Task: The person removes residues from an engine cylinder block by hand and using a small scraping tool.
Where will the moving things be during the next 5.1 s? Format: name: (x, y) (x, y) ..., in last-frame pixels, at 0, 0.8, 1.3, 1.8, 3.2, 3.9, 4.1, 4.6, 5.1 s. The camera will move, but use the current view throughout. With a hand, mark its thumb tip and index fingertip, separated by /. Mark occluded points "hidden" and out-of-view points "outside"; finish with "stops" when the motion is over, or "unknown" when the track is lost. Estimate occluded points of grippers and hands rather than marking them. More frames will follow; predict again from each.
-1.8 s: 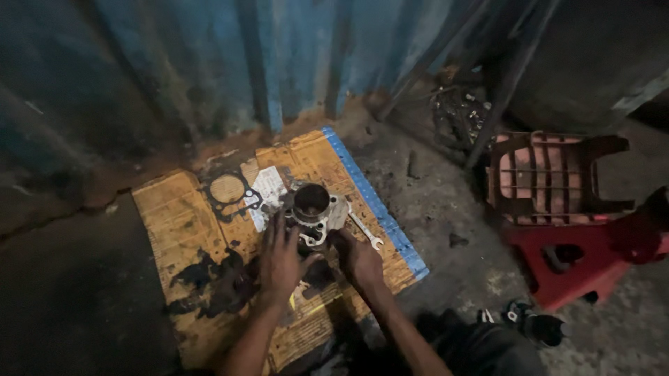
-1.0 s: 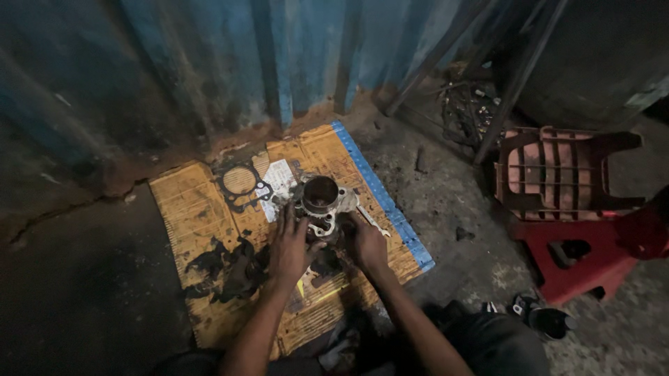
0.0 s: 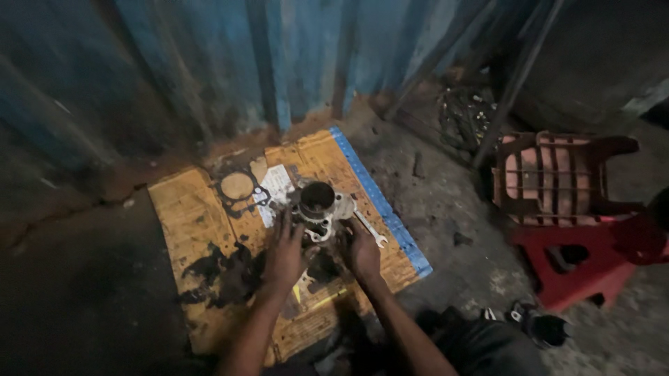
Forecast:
left hand: (316, 249)/(303, 225) (317, 249)/(307, 227) (316, 247)/(306, 225) (316, 248)/(306, 225) (314, 244)/(307, 222) (317, 248)/(308, 226) (293, 234)/(281, 209) (256, 236)/(228, 210) (313, 252)/(297, 208)
right hand: (339, 235)/(341, 223) (342, 232)/(346, 226) (345, 235)/(348, 223) (345, 238)/(345, 225) (339, 250)/(340, 236) (341, 234)/(347, 218) (334, 245)/(339, 235) (351, 236)/(356, 230) (337, 242)/(346, 232)

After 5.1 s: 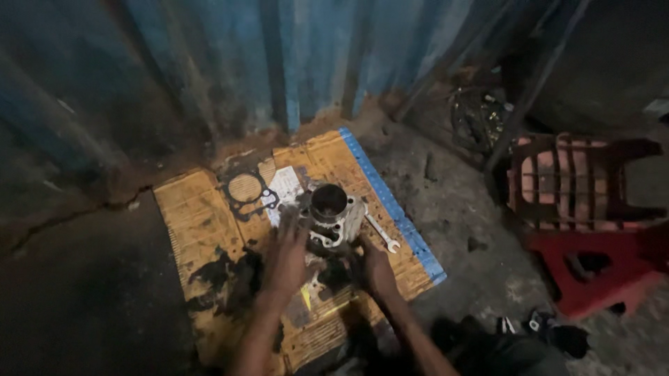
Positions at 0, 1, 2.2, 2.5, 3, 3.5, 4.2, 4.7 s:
small scraping blade: (356, 249) (351, 247) (356, 249) (353, 250) (357, 246) (370, 247) (341, 252) (342, 249)
left hand: (322, 256)/(307, 210) (322, 246)/(318, 217) (320, 244)/(320, 223) (319, 244)/(325, 229) (319, 247)/(327, 231) (314, 244)/(323, 227) stops
right hand: (346, 246)/(355, 236) (348, 250)/(356, 229) (350, 243)/(353, 234) (346, 250)/(349, 240) (345, 248)/(350, 241) (367, 257)/(371, 237) (350, 254)/(350, 252) (347, 258)/(349, 257)

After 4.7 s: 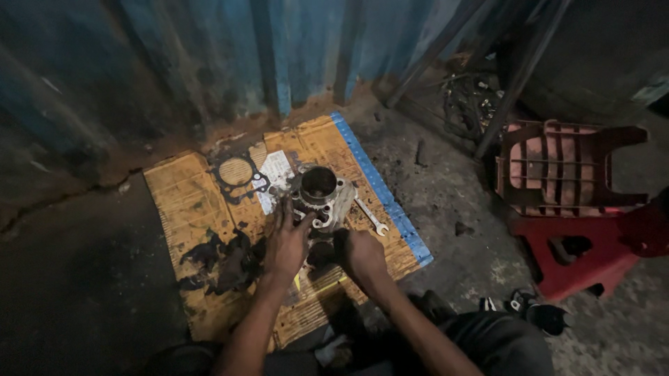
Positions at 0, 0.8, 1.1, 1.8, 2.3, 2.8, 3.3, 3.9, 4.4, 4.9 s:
small scraping blade: (331, 235) (333, 228) (335, 227) (343, 220) (333, 233) (343, 218) (342, 229) (353, 211) (353, 216) (347, 229)
left hand: (307, 229)/(316, 216) (310, 238)/(316, 217) (315, 265)/(299, 249) (317, 258)/(311, 224) (313, 263)/(308, 223) (314, 265)/(303, 226) (319, 260)/(303, 218) (321, 256)/(309, 213) (311, 258)/(308, 214) (312, 254)/(305, 215)
right hand: (336, 244)/(339, 243) (340, 235)/(345, 237) (341, 231)/(339, 226) (338, 228)/(339, 227) (339, 238)/(341, 235) (340, 225)/(344, 224) (340, 230)/(339, 227) (348, 216)/(359, 206) (354, 213)/(353, 207) (343, 237)/(344, 227)

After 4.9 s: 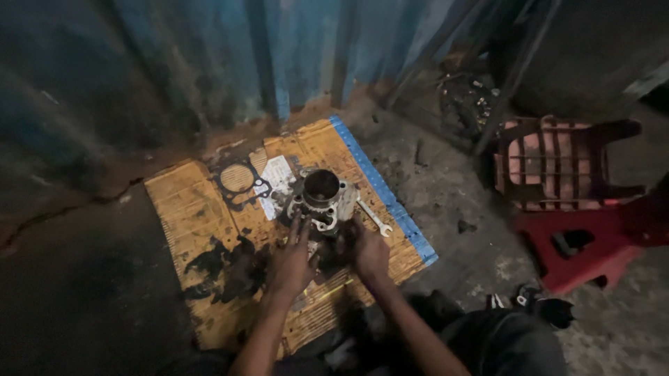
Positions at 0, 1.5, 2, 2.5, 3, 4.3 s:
small scraping blade: (348, 230) (342, 231) (339, 233) (335, 247) (327, 255) (354, 235)
right hand: (344, 238)/(345, 228) (342, 229)/(347, 224) (332, 239)/(342, 219) (330, 250)/(332, 239) (321, 265)/(332, 240) (347, 233)/(351, 223)

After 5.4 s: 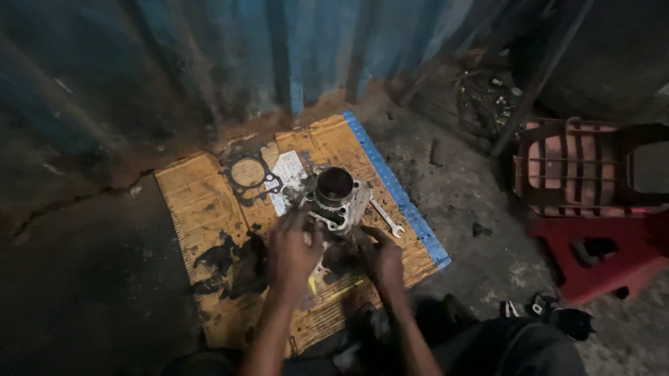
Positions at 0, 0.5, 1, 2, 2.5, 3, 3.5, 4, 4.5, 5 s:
small scraping blade: (365, 239) (350, 236) (353, 236) (355, 232) (351, 233) (345, 245) (348, 245) (349, 241) stops
left hand: (316, 227)/(309, 211) (324, 245)/(314, 210) (323, 246)/(315, 208) (324, 246)/(317, 207) (322, 248)/(316, 208) (311, 254)/(318, 209) (308, 254)/(316, 207) stops
right hand: (359, 238)/(362, 230) (357, 238)/(355, 224) (362, 236)/(361, 228) (368, 239)/(363, 224) (355, 241)/(355, 223) (353, 246)/(350, 233) (353, 247)/(359, 241) (350, 249)/(352, 246) (345, 244)/(350, 245) (352, 246)/(357, 247)

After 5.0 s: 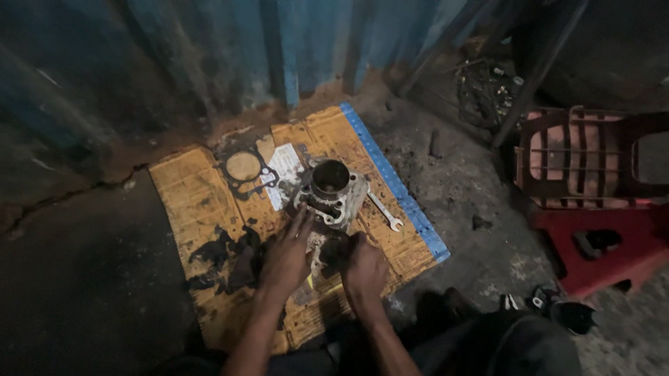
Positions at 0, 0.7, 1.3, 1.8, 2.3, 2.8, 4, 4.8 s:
metal engine cylinder block: (329, 192) (329, 192) (329, 192) (329, 192) (329, 192) (329, 192) (314, 184) (325, 196)
left hand: (299, 251)/(312, 208) (306, 247)/(308, 212) (303, 240)/(307, 213) (301, 242)/(304, 213) (303, 237)/(306, 209) (258, 223)/(247, 197) (301, 201)/(281, 198) (324, 235)/(299, 238)
right hand: (348, 243)/(353, 244) (347, 235)/(356, 240) (339, 250)/(346, 246) (347, 231)/(354, 237) (346, 229)/(346, 221) (346, 230)/(351, 224) (330, 221)/(344, 199) (358, 233)/(364, 227)

